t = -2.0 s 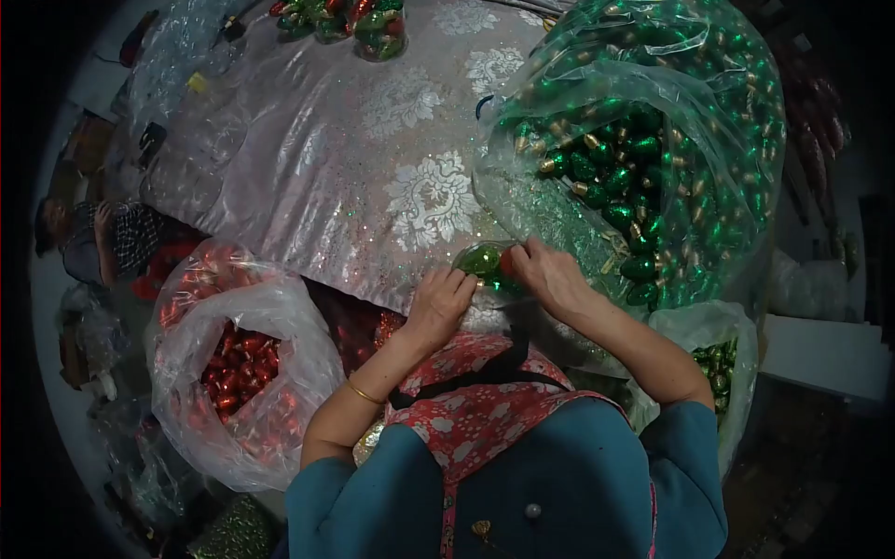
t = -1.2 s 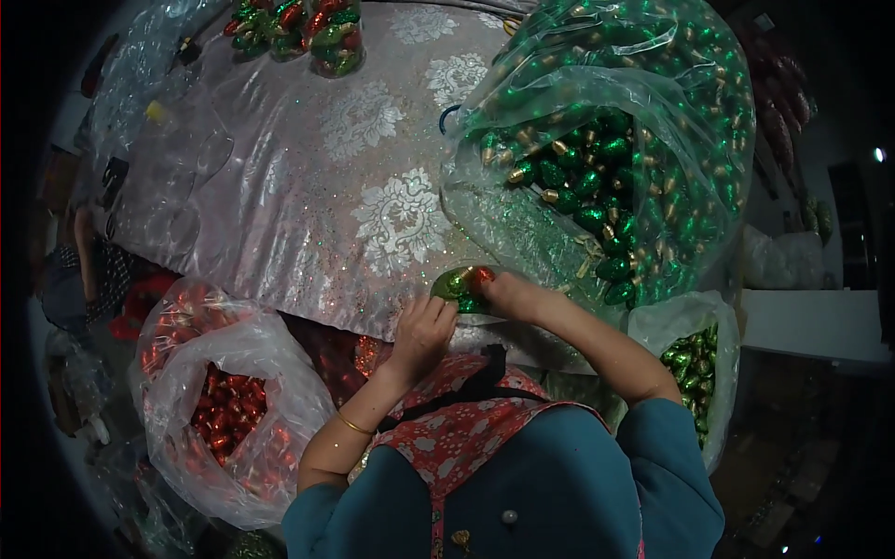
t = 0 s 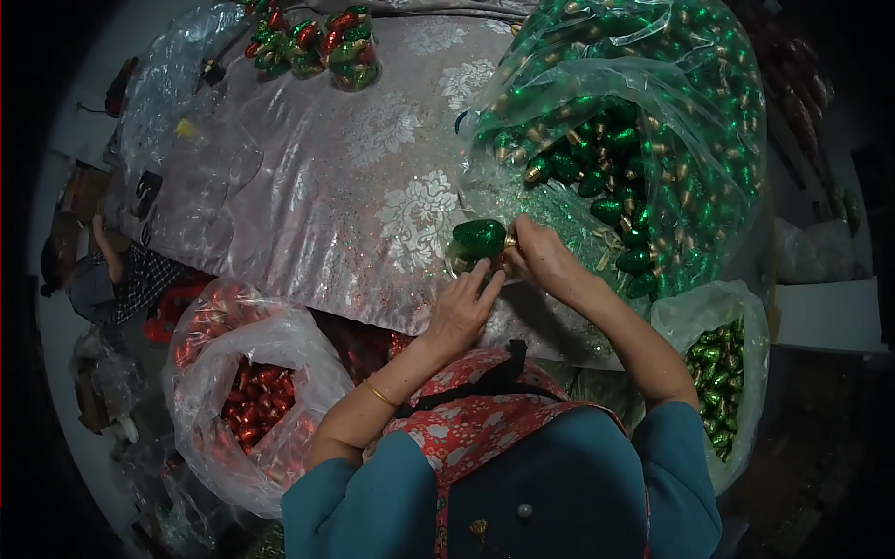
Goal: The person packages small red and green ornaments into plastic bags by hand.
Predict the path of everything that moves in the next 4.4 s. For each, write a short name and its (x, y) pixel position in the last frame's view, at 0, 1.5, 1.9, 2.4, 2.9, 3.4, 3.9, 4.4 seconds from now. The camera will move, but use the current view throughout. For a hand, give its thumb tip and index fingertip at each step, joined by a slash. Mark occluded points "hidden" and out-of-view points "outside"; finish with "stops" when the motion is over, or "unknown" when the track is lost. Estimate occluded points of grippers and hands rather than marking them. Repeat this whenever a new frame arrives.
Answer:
clear plastic tub: (478, 260) (465, 265) (454, 255) (438, 253) (427, 259) (422, 265) (427, 278) (434, 266)
red glitter ornament: hidden (476, 266) (463, 262) (414, 252) hidden hidden hidden hidden
light green glitter ornament: (460, 254) (446, 245) (446, 226) hidden hidden hidden hidden hidden
dark green glitter ornament: (480, 236) (472, 238) (453, 242) (424, 237) (416, 244) (419, 254) stops
left hand: (483, 302)/(496, 273) (458, 301)/(462, 281) (430, 302)/(438, 276) (437, 284)/(437, 263) (431, 283)/(431, 280) (432, 292)/(431, 286) (411, 289)/(424, 276) (406, 292)/(421, 269)
right hand: (509, 249)/(519, 235) (503, 237)/(502, 217) (487, 234)/(487, 220) (465, 250)/(469, 239) (455, 247)/(455, 242) (439, 265)/(441, 261) (453, 270)/(449, 255) (671, 366)/(680, 364)

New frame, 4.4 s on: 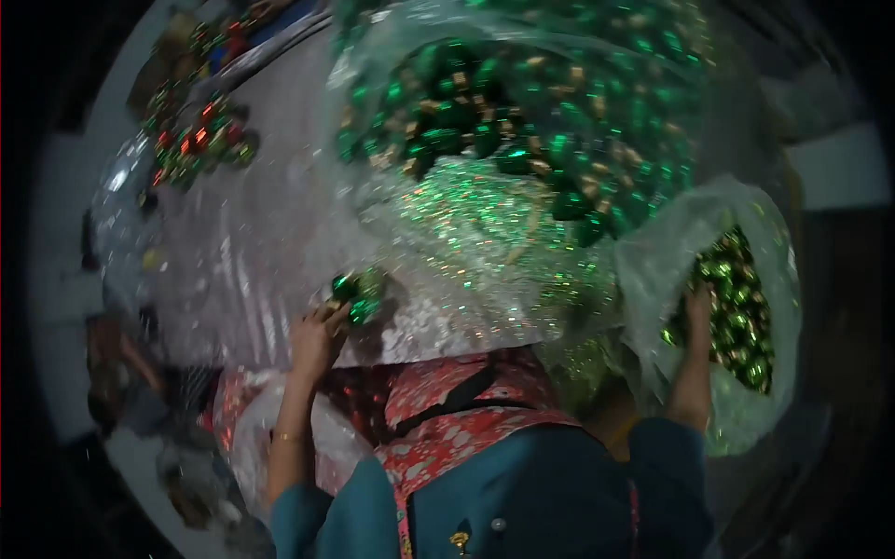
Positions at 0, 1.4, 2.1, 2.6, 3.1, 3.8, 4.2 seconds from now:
light green glitter ornament: (677, 330) (344, 292) (353, 288) (347, 299) (345, 294) (335, 282) (349, 286)
left hand: (344, 332)/(347, 306) (366, 324)/(367, 315) (359, 324)/(361, 312) (363, 328)/(363, 315) (365, 327)/(365, 314) (376, 311)/(372, 310) (289, 438)/(283, 439)
right hand: (684, 288)/(695, 282) (363, 286)/(351, 277) (359, 297)/(349, 285) (346, 299)/(337, 291) (339, 291)/(337, 279) (350, 289)/(328, 284) (364, 279)/(341, 276)

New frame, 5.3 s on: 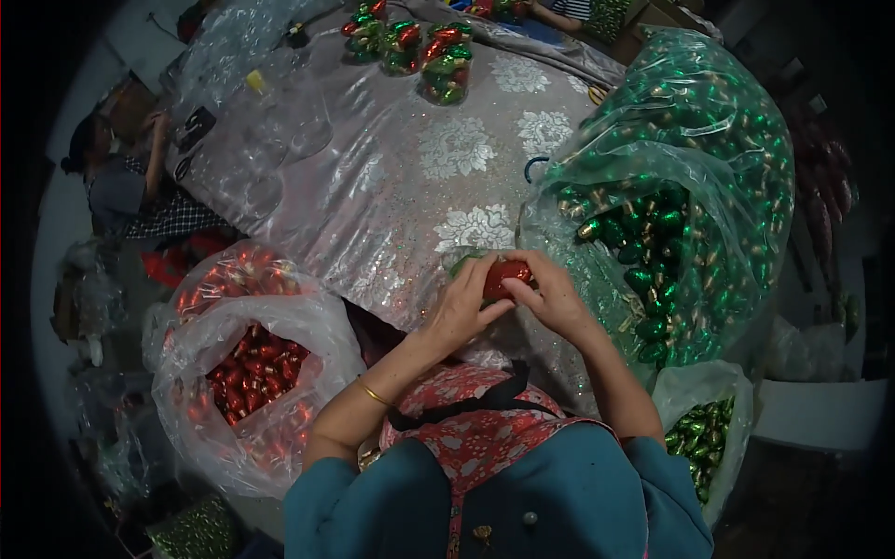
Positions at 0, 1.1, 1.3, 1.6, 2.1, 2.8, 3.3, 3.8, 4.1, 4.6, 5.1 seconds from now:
light green glitter ornament: (464, 267) (464, 267) (471, 267) (465, 263) (464, 271) (464, 264) (462, 268) (473, 286) (473, 286) hidden hidden
red glitter ornament: (506, 279) (489, 256) (498, 255) (501, 248) (491, 239) stops
dark green glitter ornament: hidden hidden hidden hidden hidden (498, 246) (489, 244) (476, 258) (481, 254) (476, 270) (461, 259)
left hand: (510, 305)/(496, 263) (478, 320)/(478, 302) (488, 320)/(483, 300) (482, 317)/(475, 302) (482, 320)/(491, 288) (485, 320)/(488, 291) (489, 320)/(494, 287) (465, 261)/(467, 232) (470, 267)/(479, 239) (471, 273)/(481, 253) (455, 260)/(466, 242)
right hand: (510, 285)/(511, 256) (504, 276)/(504, 266) (498, 278)/(498, 268) (481, 279)/(485, 275) (593, 235)/(590, 220) (512, 261)/(513, 248) (515, 251)/(517, 245) (501, 258)/(494, 240) (505, 247)/(509, 225) (493, 272)/(509, 265) (691, 439)/(691, 440)

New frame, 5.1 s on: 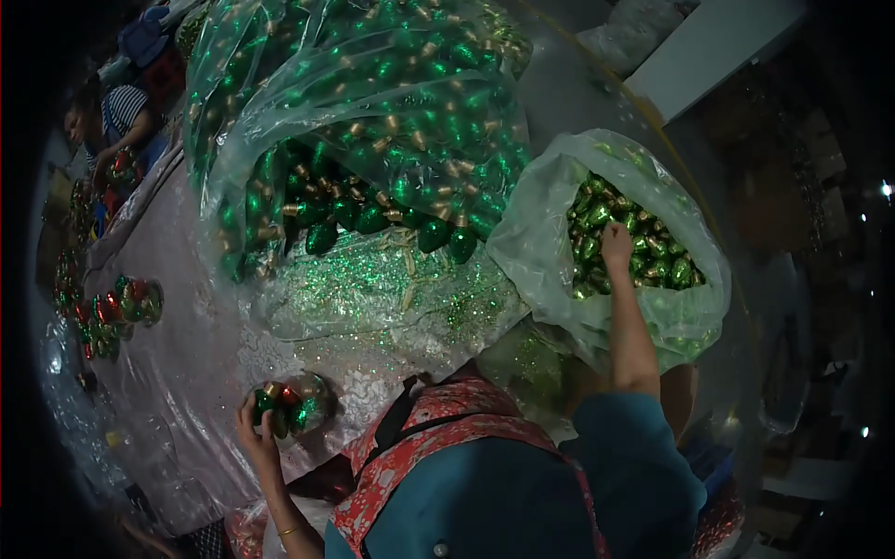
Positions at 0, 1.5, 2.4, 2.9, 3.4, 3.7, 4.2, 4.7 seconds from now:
clear plastic tub: (302, 402) (299, 405) (295, 409) (295, 416) (296, 412) (299, 414) (293, 419) (293, 424)
dark green glitter ornament: (267, 405) (275, 395) (276, 385) (269, 406) (277, 393) (279, 395) (270, 399) (271, 403)
light green glitter ornament: hidden (328, 337) (294, 392) (298, 381) (305, 394) (307, 395) (298, 400) (292, 398)
red glitter ornament: hidden hidden hidden hidden hidden hidden (254, 466) (264, 450)
left hand: (266, 412)/(254, 395) (278, 397)/(261, 384) (284, 390)/(268, 374) (269, 407)/(247, 398) (339, 542)/(346, 555) (337, 542)/(343, 554) (273, 461)/(240, 456) (310, 436)/(296, 413)
right hand: (605, 227)/(608, 226) (337, 328)/(317, 297) (306, 379)/(285, 374) (298, 369)/(267, 374) (314, 378)/(277, 375) (315, 380)/(279, 377) (305, 385)/(269, 382) (300, 390)/(273, 385)

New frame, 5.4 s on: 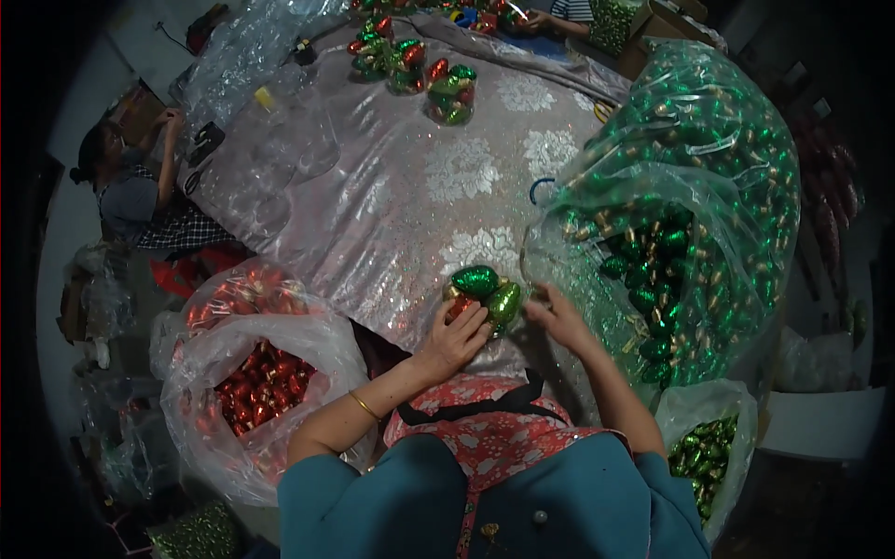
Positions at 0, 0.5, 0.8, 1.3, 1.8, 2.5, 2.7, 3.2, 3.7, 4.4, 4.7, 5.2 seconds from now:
clear plastic tub: (481, 310) (415, 151) (442, 109) (441, 91) stops
dark green glitter ornament: (474, 281) (407, 131) (434, 89) (431, 63) stops
light green glitter ornament: (503, 303) (432, 136) (458, 93) (456, 65) stops
red glitter ornament: (461, 309) (401, 145) (431, 100) (440, 77) stops
clear plastic tub: hidden (320, 167) (320, 167) (320, 167) (320, 167) (520, 332) (497, 337) (525, 323) (529, 327) (536, 327) (539, 322) (528, 327)
dark green glitter ornament: hidden hidden hidden hidden hidden (591, 286) (523, 302) (528, 332) stops
light green glitter ornament: hidden hidden hidden hidden hidden hidden hidden hidden (617, 475) (575, 385) (538, 312) (543, 310)
left hand: (474, 345)/(485, 329) (420, 166)/(425, 155) (444, 119)/(449, 111) (416, 96)/(402, 68) (326, 175)/(324, 175) (512, 331)/(512, 317) (512, 327)/(519, 288) (510, 322)/(521, 271) (497, 330)/(499, 277) (534, 343)/(535, 283) (540, 339)/(539, 283) (260, 375)/(248, 371)
right hand: (528, 306)/(535, 284) (550, 339)/(559, 324) (559, 377)/(568, 369) (565, 383)/(572, 376) (592, 312)/(591, 306) (614, 289)/(623, 266) (547, 317)/(566, 289) (687, 453)/(680, 452) (664, 447)/(671, 456) (558, 334)/(557, 318) (560, 315)/(561, 306) (590, 301)/(584, 297)

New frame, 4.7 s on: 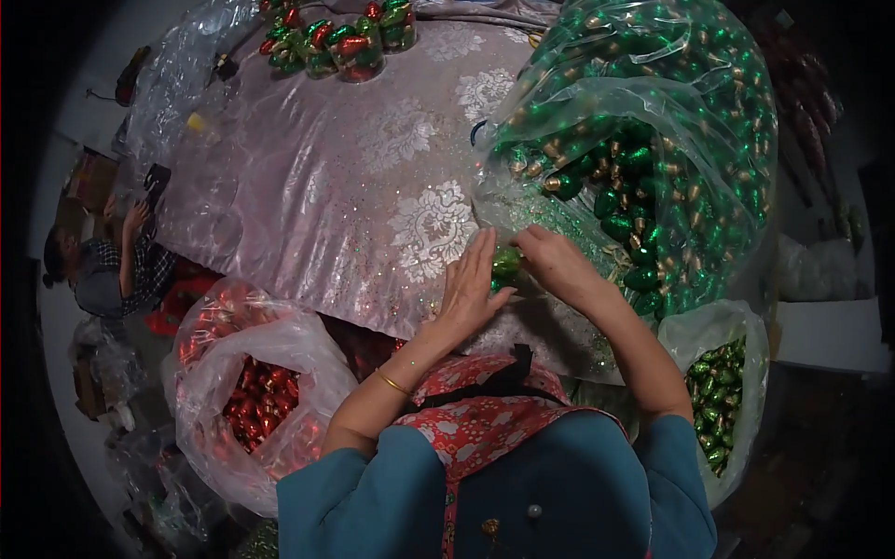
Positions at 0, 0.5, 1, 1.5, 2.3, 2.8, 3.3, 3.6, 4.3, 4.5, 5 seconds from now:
clear plastic tub: (506, 271) (495, 278) (495, 278) (495, 278) (504, 275) (497, 279) (498, 287) (503, 288) (492, 275) (495, 280) (494, 284)
light green glitter ornament: (505, 260) (510, 256) (510, 256) (491, 259) (489, 261) (492, 265) (488, 273) (488, 275) (485, 267) (486, 268) (494, 268)
red glitter ornament: hidden hidden hidden (337, 324) (523, 259) (515, 272) (515, 285) (515, 285) hidden hidden hidden
dark green glitter ornament: hidden hidden hidden hidden hidden hidden hidden hidden (497, 275) (500, 276) (500, 237)
left hand: (507, 290)/(490, 231) (253, 389)/(242, 388) (292, 371)/(283, 369) (344, 332)/(324, 317) (484, 298)/(486, 273) (485, 302)/(490, 284) (478, 311)/(486, 291) (475, 316)/(487, 290) (473, 302)/(481, 286) (468, 305)/(478, 290) (513, 327)/(523, 315)
right hand: (520, 261)/(519, 251) (552, 240)/(546, 236) (549, 248)/(548, 243) (488, 268)/(483, 252) (540, 263)/(537, 250) (524, 290)/(519, 290) (551, 203)/(550, 202) (561, 192)/(562, 173) (512, 284)/(519, 275) (514, 282)/(520, 275) (531, 251)/(531, 240)

